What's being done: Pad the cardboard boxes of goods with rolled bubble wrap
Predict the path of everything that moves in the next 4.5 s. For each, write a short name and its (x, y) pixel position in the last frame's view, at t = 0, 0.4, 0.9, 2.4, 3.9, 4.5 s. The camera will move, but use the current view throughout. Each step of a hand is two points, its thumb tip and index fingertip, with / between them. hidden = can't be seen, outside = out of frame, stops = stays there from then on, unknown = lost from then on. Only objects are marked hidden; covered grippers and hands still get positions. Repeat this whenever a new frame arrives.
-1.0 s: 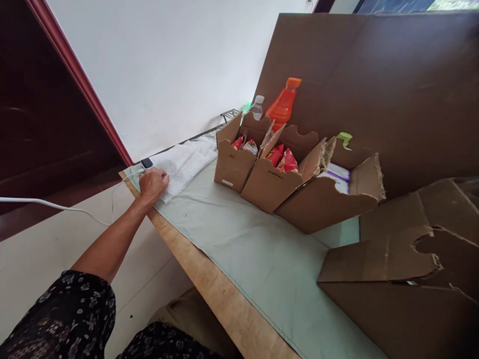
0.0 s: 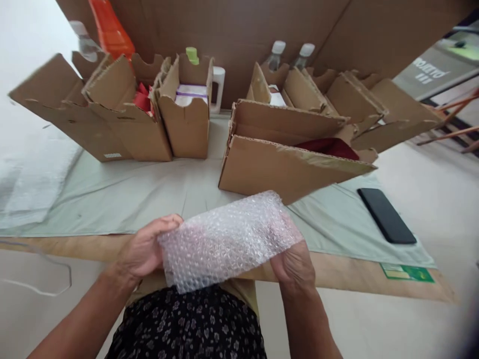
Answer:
bubble wrap sheet: (228, 240) (233, 235) (230, 232) (218, 226) (190, 216) (187, 218)
left hand: (178, 225)/(181, 233) (196, 220)/(193, 201) (215, 239)/(223, 231) (178, 239)/(187, 224) (178, 246)/(182, 227) (176, 237)/(183, 229)

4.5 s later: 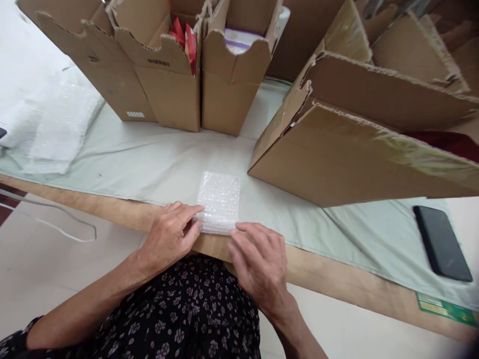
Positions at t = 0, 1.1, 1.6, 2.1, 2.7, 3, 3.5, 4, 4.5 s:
bubble wrap sheet: (219, 203) (219, 217) (266, 254) hidden outside (381, 143) (366, 155) (363, 141) (360, 121)
cardboard box with red and white pouch: (359, 140) (359, 140) (359, 140) (359, 140) (359, 140) (359, 140) (359, 140) (346, 158) (343, 202)
left hand: (198, 218)/(206, 211) (218, 233)/(222, 217) (254, 254)/(280, 254) (302, 152)/(330, 148) (284, 167)/(315, 160) (285, 166)/(315, 160) (292, 162)/(324, 130) (283, 169)/(273, 126) (243, 233)/(237, 190)
right hand: (233, 237)/(227, 228) (233, 232)/(227, 222) (285, 259)/(279, 254) unknown

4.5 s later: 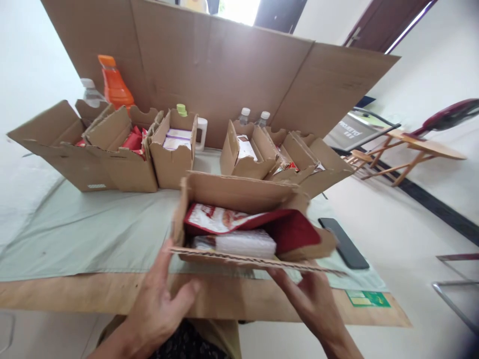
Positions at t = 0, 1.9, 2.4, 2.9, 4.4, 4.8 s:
cardboard box with red and white pouch: (251, 227) (217, 195) (223, 194) (213, 186) (217, 160) (218, 158)
left hand: (189, 271)/(180, 234) (204, 287)/(222, 262) (197, 237)/(194, 208) (194, 220)/(190, 203) (199, 191)/(194, 179) (206, 195)/(197, 177)

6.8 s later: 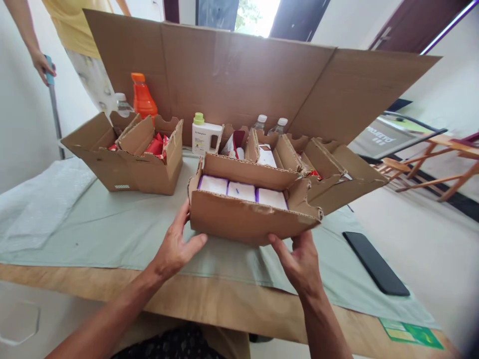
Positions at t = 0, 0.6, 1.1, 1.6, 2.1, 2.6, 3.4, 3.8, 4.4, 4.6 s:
bubble wrap sheet: (37, 217) (37, 217) (43, 205) (90, 242) (159, 272) (168, 296) (175, 304) (200, 290) (204, 308) (202, 326)
left hand: (204, 234)/(196, 199) (152, 233)/(155, 214) (47, 216)/(57, 216) (114, 246)/(107, 255) (171, 289)/(161, 309) (175, 320)/(174, 332) (145, 272)/(151, 266) (147, 328)/(153, 342) (150, 324)/(177, 300) (147, 327)/(158, 322)
right hand: (270, 234)/(281, 220) (256, 244)/(267, 227) unknown

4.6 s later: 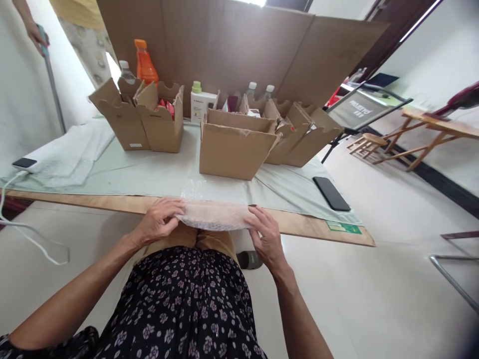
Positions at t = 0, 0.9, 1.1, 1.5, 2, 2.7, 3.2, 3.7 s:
bubble wrap sheet: (216, 209) (209, 212) (211, 206) (185, 189) (183, 189) (186, 185) (212, 189) (215, 197)
left hand: (179, 217)/(185, 217) (181, 206)/(178, 210) (180, 198)/(178, 200) (177, 161)/(183, 152) (176, 231)/(182, 212) (173, 201)/(178, 205) (182, 174)/(182, 172) (191, 178)/(188, 183)
right hand: (250, 225)/(241, 221) (233, 206)/(234, 207) (238, 202)/(239, 198) (202, 207)/(198, 197) (196, 204)/(191, 204) (199, 215)/(192, 203) (233, 186)/(232, 186) (241, 200)/(241, 180)

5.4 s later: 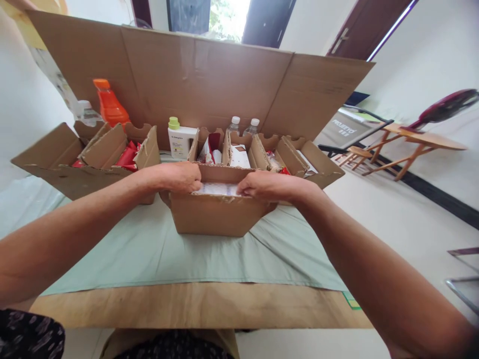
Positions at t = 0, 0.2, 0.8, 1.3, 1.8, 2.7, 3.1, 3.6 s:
bubble wrap sheet: (217, 189) (232, 219) stops
cardboard box with purple and white packs: (217, 202) (217, 202) (243, 220) (215, 222) (136, 221) (157, 186) (169, 161) (162, 156)
right hand: (255, 190)/(246, 199) (264, 178)/(255, 182) (264, 244)/(272, 223) (259, 234)/(261, 219) (183, 188)/(185, 181) (199, 190)/(189, 194) (202, 190)/(192, 198) (146, 192)/(144, 173)

